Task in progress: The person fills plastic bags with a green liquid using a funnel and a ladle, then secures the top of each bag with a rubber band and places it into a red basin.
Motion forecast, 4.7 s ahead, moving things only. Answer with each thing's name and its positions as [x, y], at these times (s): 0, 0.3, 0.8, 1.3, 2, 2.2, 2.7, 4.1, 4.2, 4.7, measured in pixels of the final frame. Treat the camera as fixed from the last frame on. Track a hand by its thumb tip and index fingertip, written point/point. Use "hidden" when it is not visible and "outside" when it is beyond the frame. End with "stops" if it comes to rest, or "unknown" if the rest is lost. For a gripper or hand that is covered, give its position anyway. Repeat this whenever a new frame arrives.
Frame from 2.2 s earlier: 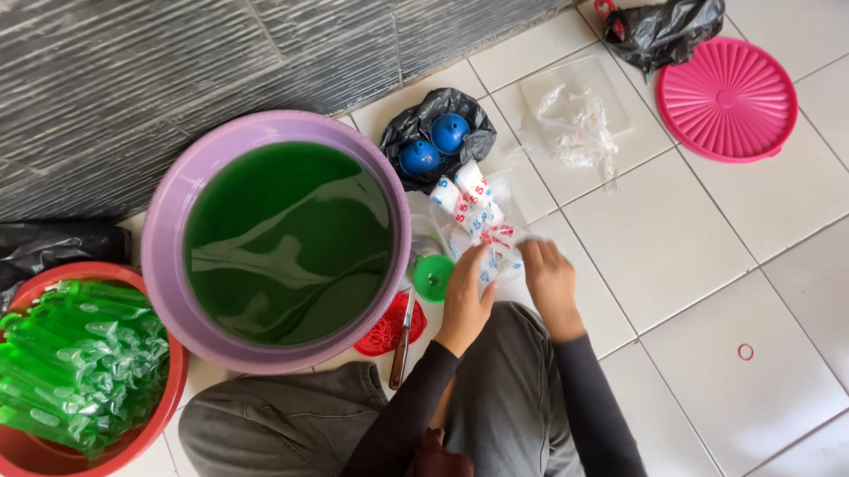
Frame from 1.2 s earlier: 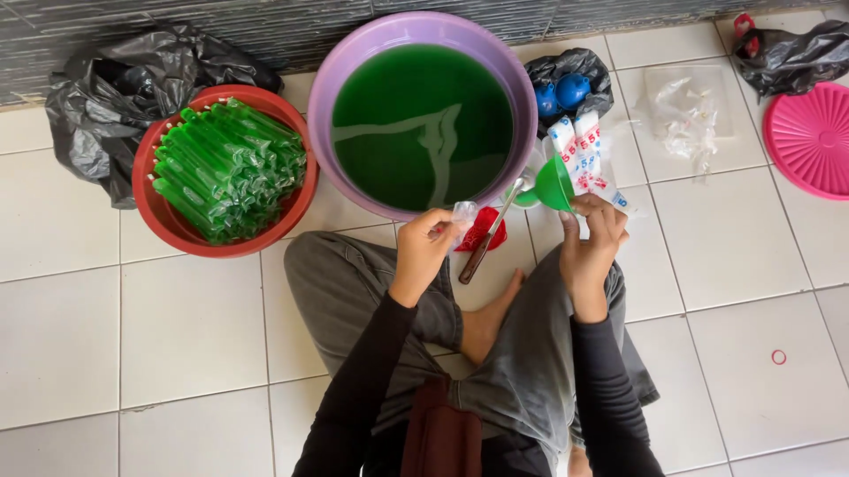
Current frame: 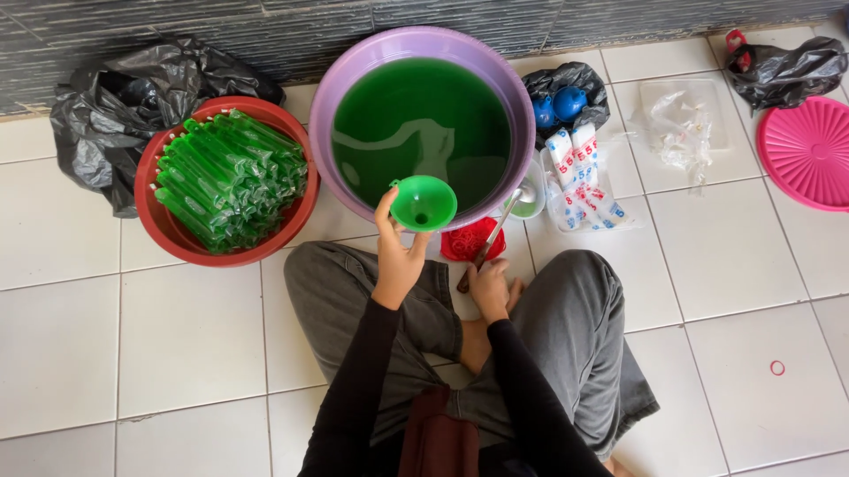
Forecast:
green plastic funnel: [423, 205] [410, 189] [412, 176] [416, 176] [419, 174] [419, 172] [419, 170] [419, 150] [416, 148] [410, 161]
metal ladle with brown handle: [497, 232] [503, 233] [548, 186] [478, 156] [500, 158] [500, 156] [488, 170] [484, 184] [484, 189] [509, 135]
narrow clear plastic bag: hidden hidden [410, 232] [411, 222] [418, 235] [418, 236] [428, 222] [416, 225] [413, 219] [405, 220]
left hand: [428, 224]/[391, 188] [419, 205]/[382, 170] [412, 194]/[388, 165] [415, 196]/[395, 164] [419, 196]/[398, 164] [420, 192]/[396, 162] [427, 187]/[391, 147] [420, 184]/[375, 122] [417, 182]/[372, 120] [413, 195]/[371, 133]
right hand: [471, 263]/[494, 264] [476, 261]/[492, 262] [522, 241]/[542, 232] [491, 184]/[495, 175] [539, 166]/[525, 177] [540, 168]/[523, 178] [538, 199]/[513, 186] [502, 206]/[508, 196] [506, 202]/[506, 197] [567, 149]/[549, 148]

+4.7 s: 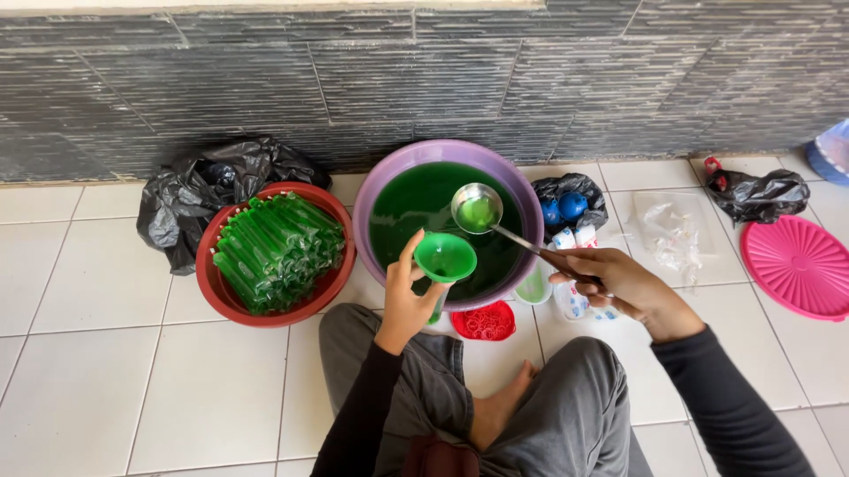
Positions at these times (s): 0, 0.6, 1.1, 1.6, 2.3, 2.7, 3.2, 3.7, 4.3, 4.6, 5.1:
green plastic funnel: [444, 258] [453, 232] [442, 220] [428, 218] [424, 224] [438, 269] [443, 246] [434, 232] [468, 245] [500, 250] [525, 257]
metal ladle with brown handle: [523, 242] [516, 256] [528, 262] [501, 281] [487, 279] [500, 271] [499, 276] [533, 268] [546, 306] [553, 316] [527, 314]
narrow clear plastic bag: [436, 305] [447, 286] [438, 271] [433, 269] [428, 275] [434, 314] [438, 295] [434, 288] [456, 293] hidden hidden
left hand: [444, 284]/[416, 235] [462, 254]/[433, 207] [450, 242]/[427, 198] [439, 239]/[411, 198] [436, 249]/[401, 198] [447, 296]/[423, 245] [454, 266]/[428, 221] [444, 255]/[419, 211] [474, 272]/[452, 222] [500, 266]/[479, 220] [515, 271]/[515, 238]
right hand: [569, 259]/[554, 255] [556, 319]/[551, 282] [527, 347]/[548, 322] [502, 338]/[514, 317] [498, 314]/[505, 303] [525, 312]/[523, 296] [535, 342]/[530, 311] [529, 338]/[547, 314] [530, 361]/[548, 348] [542, 356]/[557, 346] [540, 331]/[547, 328]

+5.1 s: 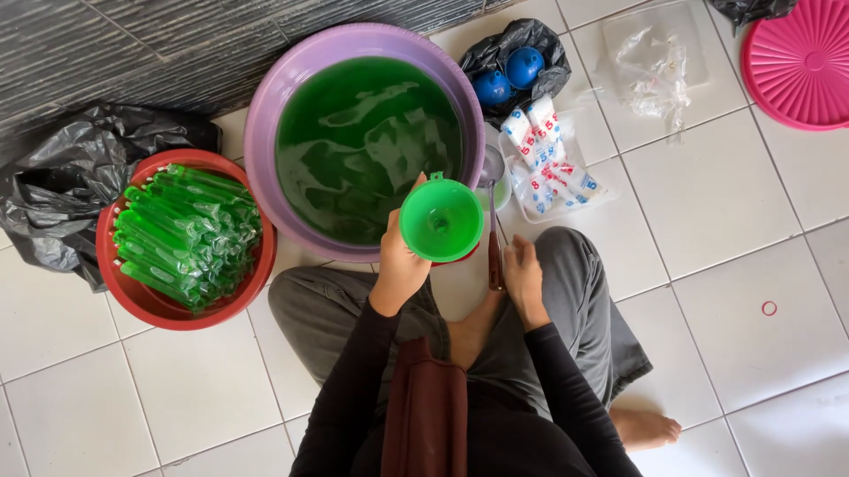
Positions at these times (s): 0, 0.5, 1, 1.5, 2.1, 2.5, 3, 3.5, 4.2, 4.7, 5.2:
green plastic funnel: [440, 221] [445, 265] [489, 231] [498, 191] [486, 180] stops
narrow clear plastic bag: hidden hidden [433, 258] [435, 249] [419, 276] [373, 333] [406, 331] [402, 294] [408, 289] [421, 309] [404, 332]
left hand: [442, 226]/[423, 196] [433, 270]/[418, 238] [444, 252]/[441, 244] [447, 237]/[445, 235] [426, 264]/[416, 266] [383, 313]/[352, 261] [415, 301]/[397, 295] [395, 276]/[394, 298] [418, 285]/[406, 292] [429, 311]/[415, 311] [417, 330]/[414, 331]
right hand: [508, 247]/[516, 237] [467, 257]/[457, 243] [511, 221]/[498, 219] [508, 199]/[513, 199] [432, 265]/[425, 250] [383, 281]/[378, 286] [387, 292]/[381, 293] [476, 231]/[468, 225] [473, 223]/[475, 225] [432, 289]/[436, 283] [446, 287]/[445, 290]

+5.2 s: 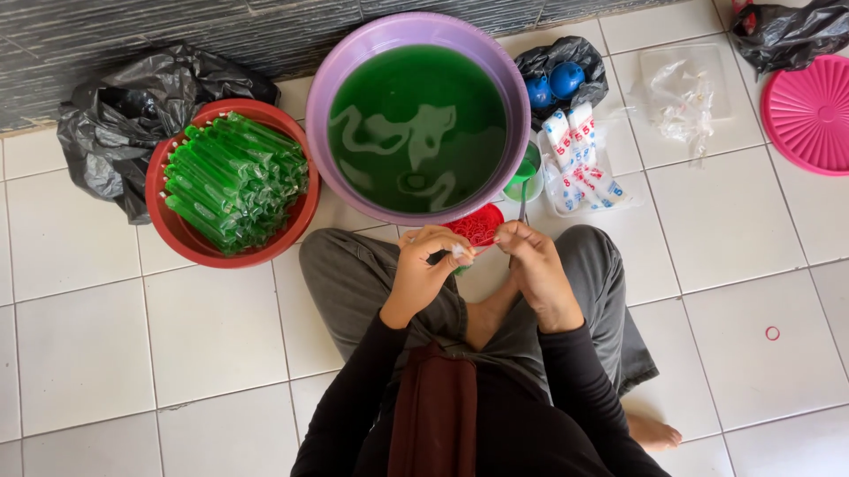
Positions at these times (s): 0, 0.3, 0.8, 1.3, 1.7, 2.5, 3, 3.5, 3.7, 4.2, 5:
narrow clear plastic bag: [460, 260] [470, 283] [476, 298] [462, 179] [544, 218] [499, 340] [499, 262] [479, 290] [462, 201] [440, 206] [438, 230]
red rubber band: [486, 242] [479, 250] [478, 258] [493, 196] hidden hidden hidden [510, 241] [488, 218] [474, 219] [440, 228]
left hand: [474, 257]/[469, 261] [480, 259]/[476, 264] [482, 278]/[470, 281] [464, 175]/[456, 186] [565, 207]/[538, 206] [526, 274]/[505, 271] [516, 260]/[494, 257] [506, 246]/[499, 247] [496, 217]/[491, 219] [479, 221]/[476, 231] [437, 211]/[442, 222]
right hand: [498, 232]/[495, 237] [500, 238]/[498, 246] [521, 232]/[514, 234] [608, 237]/[601, 258] [444, 218]/[422, 227] [499, 196]/[480, 190] [443, 305]/[429, 303] [543, 239]/[520, 253] [502, 260]/[479, 276] [454, 247]/[451, 238] [463, 229]/[465, 253]

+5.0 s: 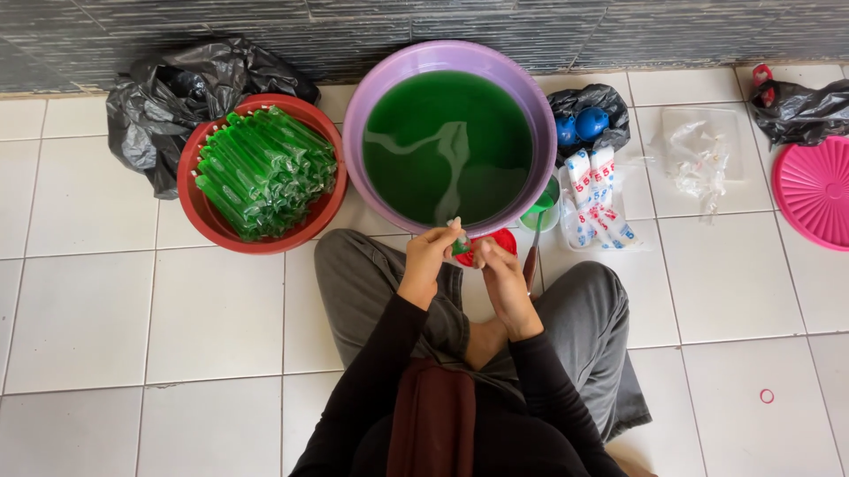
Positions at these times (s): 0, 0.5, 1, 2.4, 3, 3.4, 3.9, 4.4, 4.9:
narrow clear plastic bag: [459, 241] [469, 236] [460, 248] [468, 261] [479, 229] [461, 225] [475, 249] [472, 243] [405, 244]
red rubber band: [462, 238] [480, 239] [477, 243] [473, 241] [491, 221] [475, 222] [473, 241] [473, 238] [390, 212]
left hand: [461, 222]/[463, 233] [455, 216]/[462, 232] [477, 222]/[477, 231] [479, 239]/[475, 236] [479, 230]/[485, 239] [471, 235]/[480, 240] [463, 239]/[450, 225] [461, 241]/[443, 228] [358, 222]/[352, 216]
right hand: [484, 243]/[482, 266] [519, 237]/[509, 253] [463, 252]/[457, 243] [478, 248]/[474, 227] [495, 226]/[511, 204] [474, 222]/[486, 193] [473, 237]/[491, 191] [490, 229]/[483, 207] [414, 268]/[410, 241]

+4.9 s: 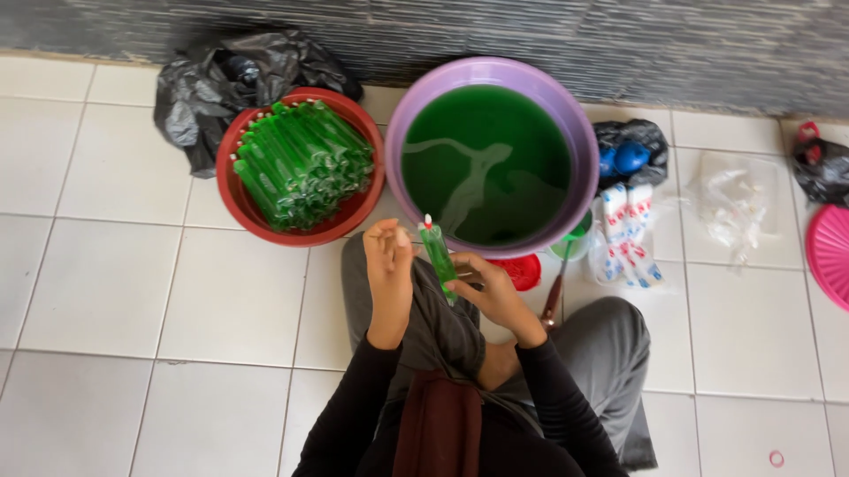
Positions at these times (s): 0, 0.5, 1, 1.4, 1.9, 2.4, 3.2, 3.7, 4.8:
green plastic funnel: [580, 227] [580, 227] [580, 227] [580, 227] [580, 227] [580, 227] [580, 227] [580, 227] [577, 260]
narrow clear plastic bag: [439, 260] [305, 191] [280, 162] hidden hidden hidden hidden hidden hidden
red rubber band: [428, 227] [268, 157] hidden hidden hidden hidden hidden hidden hidden
narrow clear plastic bag: hidden hidden hidden hidden hidden [646, 241] [669, 271] [569, 279] [524, 285]
left hand: [403, 236]/[395, 228] [302, 188]/[287, 189] [283, 180]/[280, 169] [369, 242]/[373, 233] [435, 257]/[441, 252] [586, 266]/[594, 258] [572, 276]/[577, 272] [562, 303]/[561, 275] [530, 288]/[528, 284]
right hand: [445, 286]/[444, 258] [331, 224]/[333, 203] [301, 188]/[297, 168] [396, 258]/[391, 246] [499, 267]/[495, 257] [649, 247]/[655, 232] [663, 263]/[668, 264] [564, 290]/[568, 282] [586, 288]/[593, 288]

